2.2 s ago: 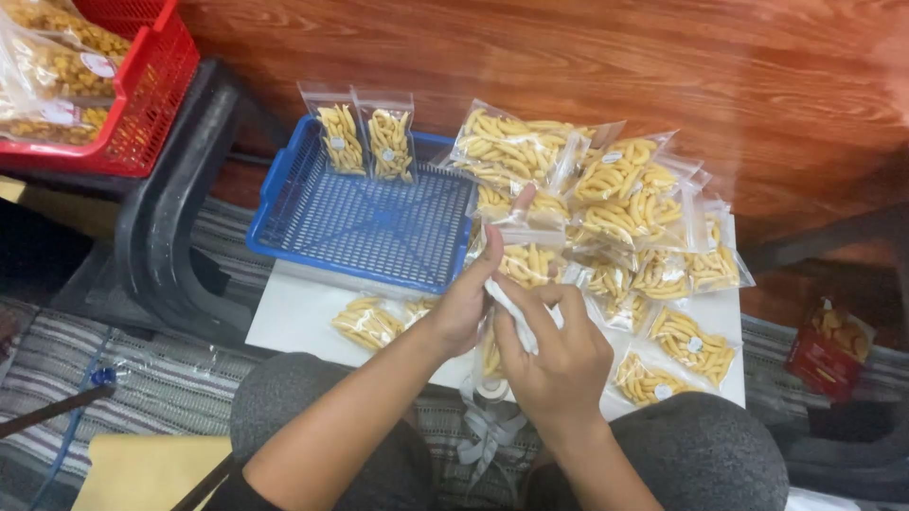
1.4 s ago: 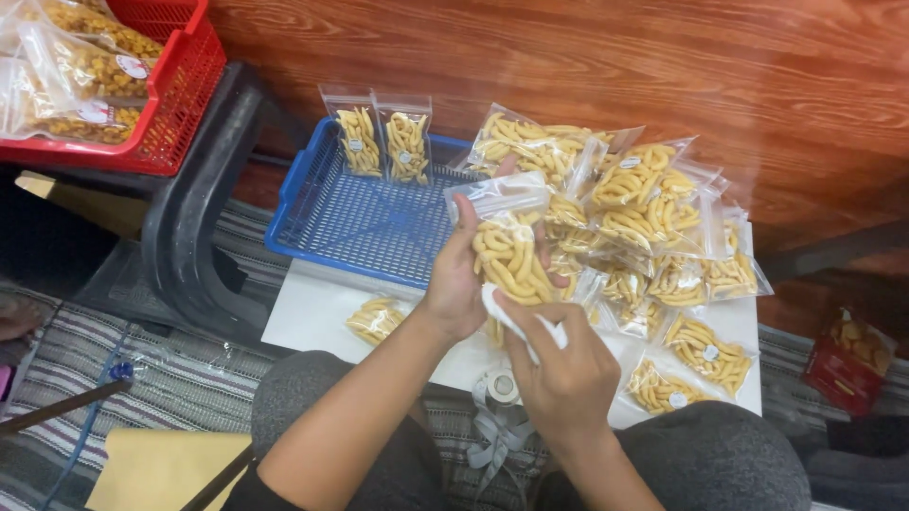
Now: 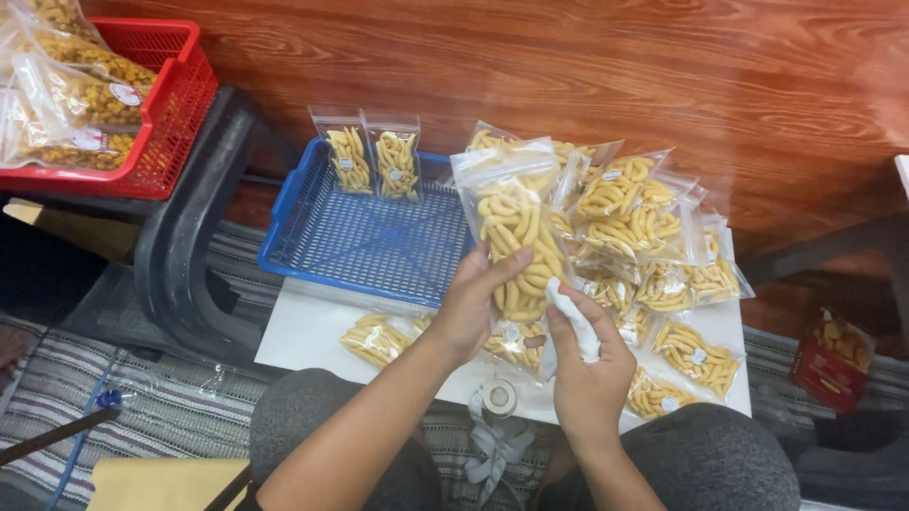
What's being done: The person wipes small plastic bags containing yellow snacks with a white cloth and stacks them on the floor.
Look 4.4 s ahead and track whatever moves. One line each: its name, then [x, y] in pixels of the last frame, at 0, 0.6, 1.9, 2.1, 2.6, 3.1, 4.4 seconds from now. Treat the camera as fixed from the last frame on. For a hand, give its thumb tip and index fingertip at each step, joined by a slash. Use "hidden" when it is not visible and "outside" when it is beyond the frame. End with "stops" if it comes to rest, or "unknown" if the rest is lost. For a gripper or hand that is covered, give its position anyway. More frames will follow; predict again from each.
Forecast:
clear zip bag of yellow snacks: [517, 234] [504, 226] [542, 278] [534, 270] [534, 277] [552, 285] [547, 301]
white cloth: [572, 321] [562, 321] [599, 324] [591, 318] [578, 323] [631, 295] [579, 314]
left hand: [527, 253]/[531, 230] [522, 247]/[517, 219] [552, 330]/[555, 274] [547, 318]/[549, 266] [545, 324]/[545, 273] [558, 342]/[553, 290] [534, 340]/[566, 280]
right hand: [552, 307]/[556, 291] [545, 319]/[551, 297] [580, 311]/[587, 295] [568, 308]/[577, 286] [560, 317]/[565, 298] [616, 288]/[622, 267] [562, 307]/[567, 287]

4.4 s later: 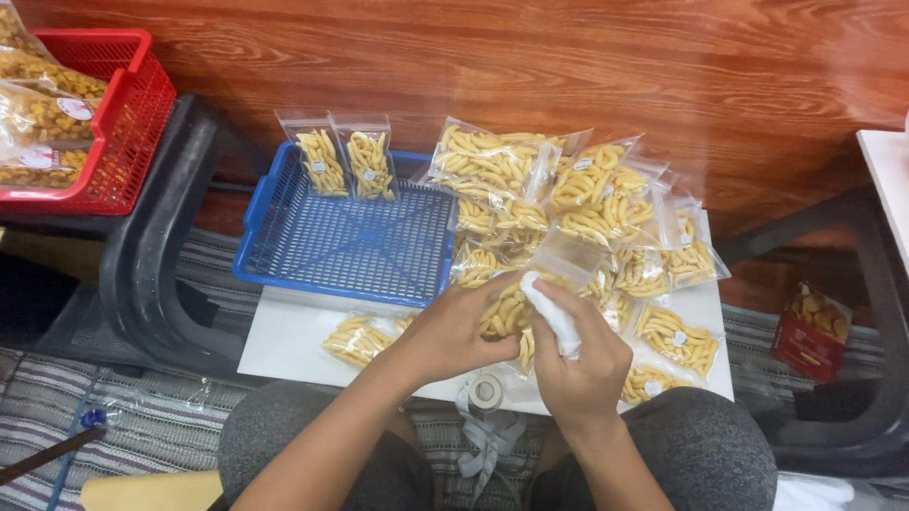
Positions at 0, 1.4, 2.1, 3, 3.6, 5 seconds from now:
clear zip bag of yellow snacks: [523, 301] [504, 290] [470, 246] [514, 301] [514, 300] [460, 264]
white cloth: [554, 312] [540, 320] [527, 337] [545, 313] [541, 314] [493, 344]
left hand: [511, 341]/[541, 278] [466, 259]/[539, 251] [498, 264]/[450, 205] [536, 329]/[517, 248] [529, 324]/[521, 244] [429, 235]/[506, 254]
right hand: [537, 306]/[540, 286] [521, 325]/[528, 295] [520, 325]/[509, 309] [534, 306]/[525, 283] [532, 313]/[524, 287] [495, 342]/[474, 320]

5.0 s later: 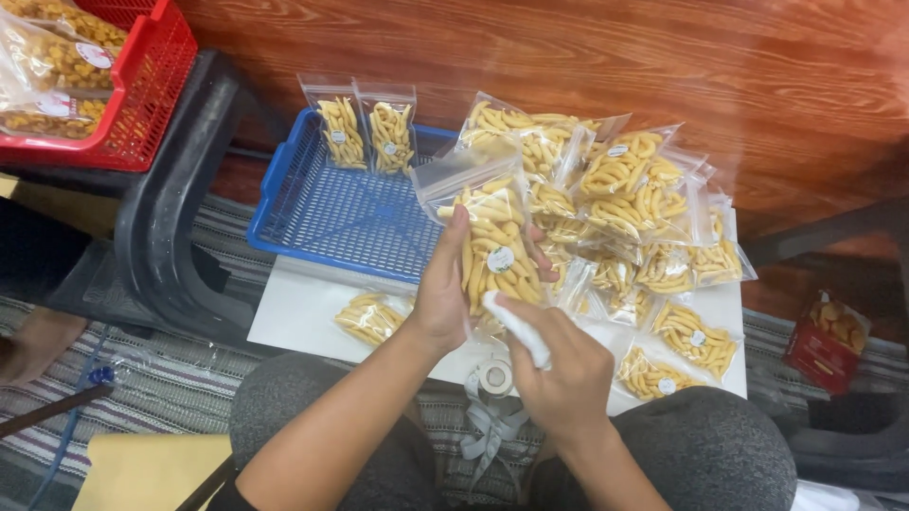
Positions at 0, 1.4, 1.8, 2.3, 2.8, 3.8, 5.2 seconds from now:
clear zip bag of yellow snacks: [491, 241] [487, 230] [490, 232] [499, 236] [530, 277] [534, 287] [536, 267]
white cloth: [517, 326] [528, 325] [544, 317] [547, 317] [590, 297] [596, 290] [516, 338]
left hand: [461, 209]/[539, 235] [451, 190]/[538, 219] [484, 202]/[543, 226] [518, 227]/[510, 219] [551, 279]/[557, 253] [556, 309]/[553, 284] [505, 237]/[535, 175]
right hand: [518, 325]/[500, 300] [516, 327]/[522, 298] [527, 323]/[539, 290] [531, 314]/[543, 300] [571, 290]/[581, 275] [579, 287]/[578, 263] [508, 337]/[505, 307]

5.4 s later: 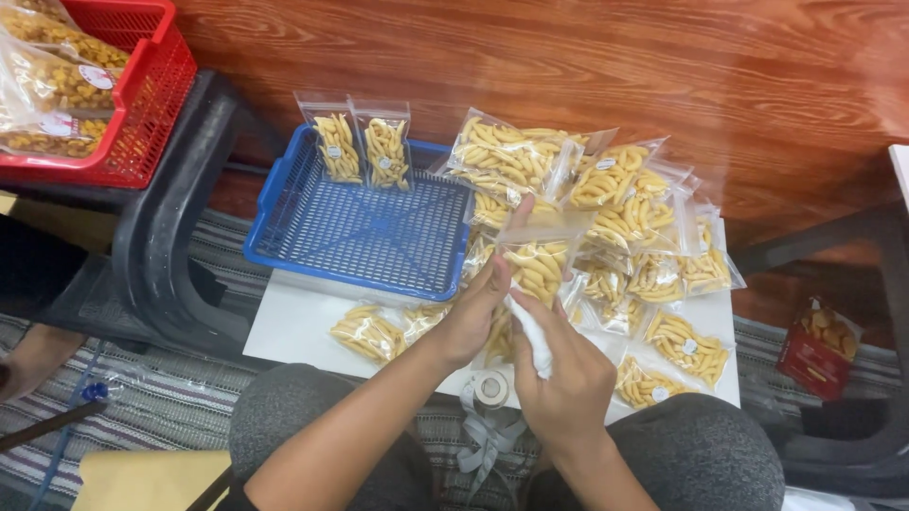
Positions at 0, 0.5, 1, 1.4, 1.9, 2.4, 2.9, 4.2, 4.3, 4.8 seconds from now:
clear zip bag of yellow snacks: [525, 284] [496, 264] [489, 259] [478, 251] [473, 247] [474, 247] [470, 246] [519, 323] [517, 324] [516, 304]
white cloth: [533, 335] [510, 336] [483, 355] [488, 353] [509, 344] [550, 323] [526, 334] [577, 306] [556, 314] [541, 316]
left hand: [502, 255]/[529, 198] [477, 224]/[491, 174] [455, 217]/[487, 175] [442, 210]/[520, 230] [430, 208]/[515, 222] [433, 209]/[517, 226] [425, 207]/[510, 221] [529, 254]/[554, 282] [511, 242]/[547, 278] [479, 240]/[517, 252]
right hand: [525, 325]/[517, 299] [504, 333]/[496, 308] [482, 351]/[468, 330] [489, 352]/[474, 327] [504, 346]/[495, 320] [535, 323]/[542, 297] [509, 340]/[519, 308] [565, 299]/[561, 277] [547, 304]/[537, 285] [537, 314]/[529, 290]

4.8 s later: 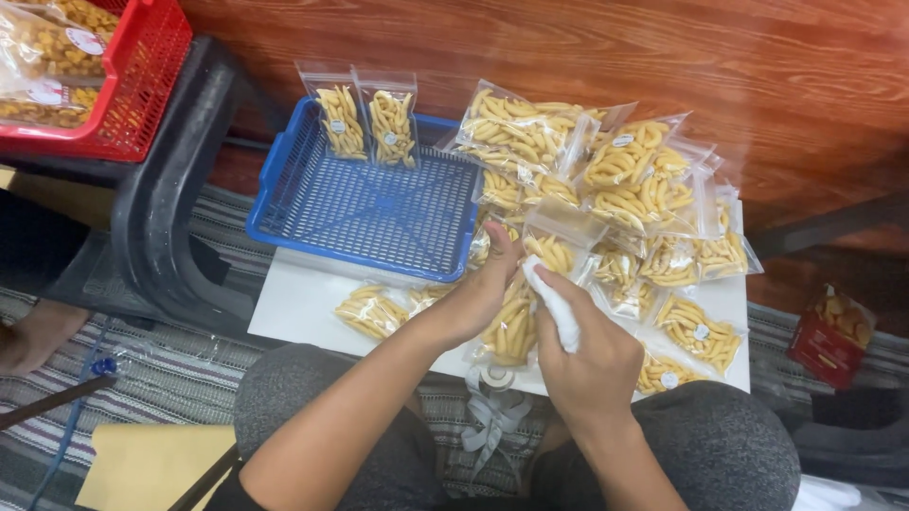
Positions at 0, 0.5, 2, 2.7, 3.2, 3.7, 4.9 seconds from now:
clear zip bag of yellow snacks: [528, 288] [508, 255] [516, 260] [504, 248] [511, 240] [514, 238] [539, 260]
white cloth: [554, 301] [515, 326] [596, 259] [516, 233] [499, 255] [494, 293] [521, 323]
left hand: [492, 221]/[529, 234] [520, 215]/[543, 263] [533, 200]/[557, 223] [495, 167]/[515, 185] [497, 174]/[502, 186] [495, 173]/[501, 187] [528, 199]/[525, 208]
right hand: [550, 299]/[542, 274] [514, 330]/[499, 303] [578, 254]/[575, 229] [500, 229]/[499, 206] [492, 260]/[492, 228] [488, 298]/[481, 265] [514, 326]/[506, 295]

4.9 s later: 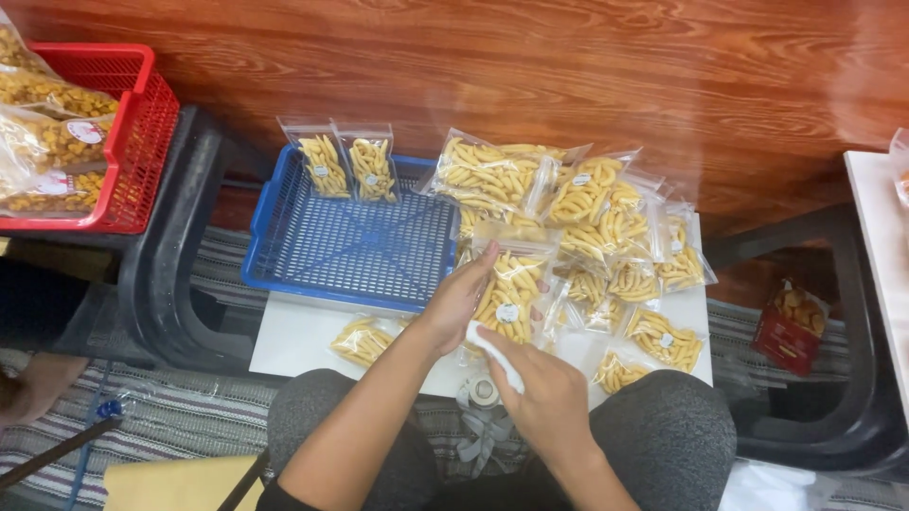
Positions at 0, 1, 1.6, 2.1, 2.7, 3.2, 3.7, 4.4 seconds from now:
clear zip bag of yellow snacks: [510, 295] [504, 296] [524, 307] [494, 315] [481, 314] [499, 290] [490, 279] [480, 266]
white cloth: [496, 356] [549, 336] [556, 278] [548, 278] [550, 281] [574, 284] [513, 267] [536, 253]
left hand: [495, 247]/[496, 244] [489, 240]/[492, 242] [518, 266]/[535, 223] [491, 280]/[546, 243] [490, 300]/[542, 290] [525, 280]/[505, 222] [518, 297]/[499, 233] [512, 271]/[461, 227]
right hand: [490, 358]/[481, 333] [536, 332]/[536, 310] [546, 264]/[542, 242] [534, 271]/[532, 249] [537, 276]/[538, 254] [556, 275]/[560, 249] [513, 266]/[503, 236] [526, 246]/[529, 228]

